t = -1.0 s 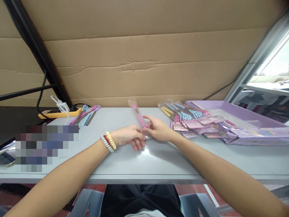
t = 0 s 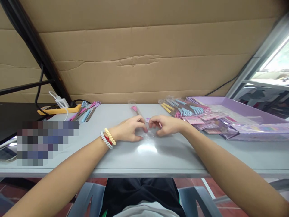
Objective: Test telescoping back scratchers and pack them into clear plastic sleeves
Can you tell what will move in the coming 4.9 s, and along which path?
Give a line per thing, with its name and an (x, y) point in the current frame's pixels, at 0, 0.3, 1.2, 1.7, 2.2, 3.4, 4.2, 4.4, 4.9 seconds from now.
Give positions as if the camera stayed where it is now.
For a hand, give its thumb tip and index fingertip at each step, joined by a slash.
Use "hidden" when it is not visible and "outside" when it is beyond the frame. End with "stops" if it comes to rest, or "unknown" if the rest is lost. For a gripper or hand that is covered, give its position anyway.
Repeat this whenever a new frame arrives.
pink back scratcher in clear sleeve: (139, 115) (139, 116) (140, 116) (140, 117) (140, 105) (149, 103) (149, 104) (148, 105) (145, 110)
left hand: (142, 138)/(148, 133) (146, 141)/(147, 136) (145, 123)/(140, 127) (148, 124)/(142, 117) (147, 121)/(134, 105) (146, 125)/(145, 120) (147, 129)/(146, 127) (148, 129)/(147, 129) (147, 132)/(145, 133)
right hand: (157, 135)/(150, 129) (154, 140)/(152, 137) (147, 120)/(149, 121) (146, 122)/(147, 120) (142, 121)/(146, 118) (143, 127)/(151, 136) (143, 130)/(153, 137) stops

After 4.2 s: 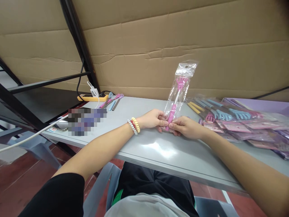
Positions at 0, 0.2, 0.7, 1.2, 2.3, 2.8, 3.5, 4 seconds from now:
pink back scratcher in clear sleeve: (177, 99) (176, 101) (172, 106) (170, 108) (168, 97) (170, 103) (167, 109) (168, 109)
small pink label card: hidden hidden hidden hidden (188, 125) (187, 126) (196, 107) (204, 103)
left hand: (172, 125)/(170, 123) (173, 125)/(172, 126) (171, 129)/(168, 129) (176, 130)/(169, 130) (157, 111)/(154, 113) (150, 108)/(149, 111) (151, 110)/(148, 113) (152, 110)/(148, 113)
right hand: (167, 125)/(175, 135) (167, 126)/(175, 135) (166, 126)/(177, 135) (167, 128)/(173, 135) (181, 119)/(183, 117) (188, 130)/(191, 126) (198, 111)/(195, 106) (202, 106)/(204, 107)

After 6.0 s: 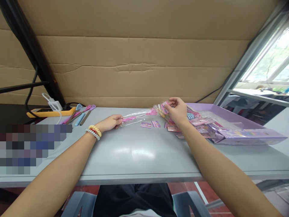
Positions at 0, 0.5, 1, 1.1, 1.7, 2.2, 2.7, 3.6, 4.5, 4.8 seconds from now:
pink back scratcher in clear sleeve: (141, 115) (140, 115) (140, 116) (140, 116) (140, 115) (141, 116) (142, 117) (153, 118) (184, 105) (183, 109)
small pink label card: (166, 105) (165, 109) (163, 112) (164, 111) (162, 110) (163, 112) (162, 111) (176, 110) hidden hidden
left hand: (125, 120)/(121, 124) (124, 120)/(121, 123) (124, 120)/(121, 124) (124, 120)/(121, 124) (125, 120)/(121, 124) (126, 121)/(122, 124) (125, 121)/(122, 125) (135, 124)/(135, 128) (131, 128)/(130, 122) (131, 130)/(131, 124)
right hand: (166, 105)/(168, 101) (166, 113)/(162, 110) (163, 111)/(163, 109) (164, 110)/(163, 109) (164, 109)/(165, 106) (162, 112)/(163, 112) (162, 110)/(161, 110) (140, 129)/(131, 130) (174, 99)/(167, 95) (174, 103)/(170, 99)

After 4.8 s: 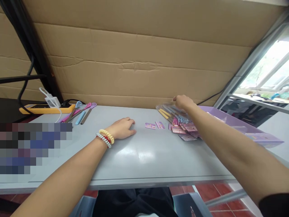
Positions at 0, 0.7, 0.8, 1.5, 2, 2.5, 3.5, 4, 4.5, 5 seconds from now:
purple-headed metal back scratcher: (88, 113) (88, 113) (88, 113) (91, 110) (91, 110) (92, 111) (116, 116) (119, 117) (120, 117) (129, 116)
left hand: (136, 130)/(135, 125) (136, 131)/(135, 127) (136, 131)/(134, 126) (102, 114)/(91, 110) (98, 116)/(91, 114) (98, 115)/(94, 113) (114, 119)/(112, 120) (116, 120)/(113, 121) (118, 119)/(114, 121) (122, 117)/(120, 119)
right hand: (178, 104)/(173, 100) (163, 103)/(165, 102) (157, 108)/(158, 107) (147, 126)/(148, 125) (148, 126)/(148, 125) (148, 127)/(148, 125) (150, 129)/(148, 126) (151, 129)/(149, 125) (152, 129)/(150, 126) (150, 129)/(149, 125)

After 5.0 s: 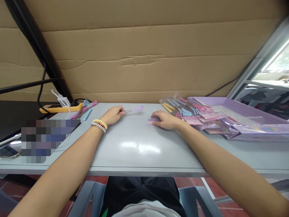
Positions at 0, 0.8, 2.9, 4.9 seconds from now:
purple-headed metal back scratcher: (130, 111) (140, 116) (140, 117) (140, 118)
bunch of pink and blue back scratchers: (84, 110) (84, 110) (88, 106) (92, 106)
left hand: (124, 112)/(123, 114) (135, 117)/(133, 113) (90, 111)/(85, 110) (97, 111)/(85, 109)
right hand: (152, 123)/(152, 119) (153, 116)/(154, 119) stops

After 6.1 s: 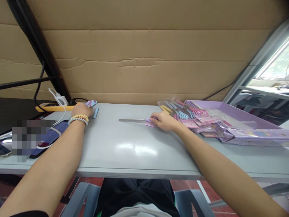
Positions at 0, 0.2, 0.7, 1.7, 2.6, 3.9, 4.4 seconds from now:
purple handle grip: (89, 104) (89, 104) (89, 104) (86, 100) (88, 102) (116, 110) (117, 114)
left hand: (91, 108)/(85, 108) (91, 109)/(86, 109) (92, 110)/(86, 109) (91, 107)/(86, 106) (94, 108)/(88, 107) (117, 110)/(119, 111) (120, 116)/(122, 115)
right hand: (151, 119)/(152, 123) (151, 119)/(152, 123) (151, 120)/(152, 123) (151, 119)/(152, 123) (151, 120)/(152, 123) (153, 115)/(154, 120) (153, 113)/(155, 119)

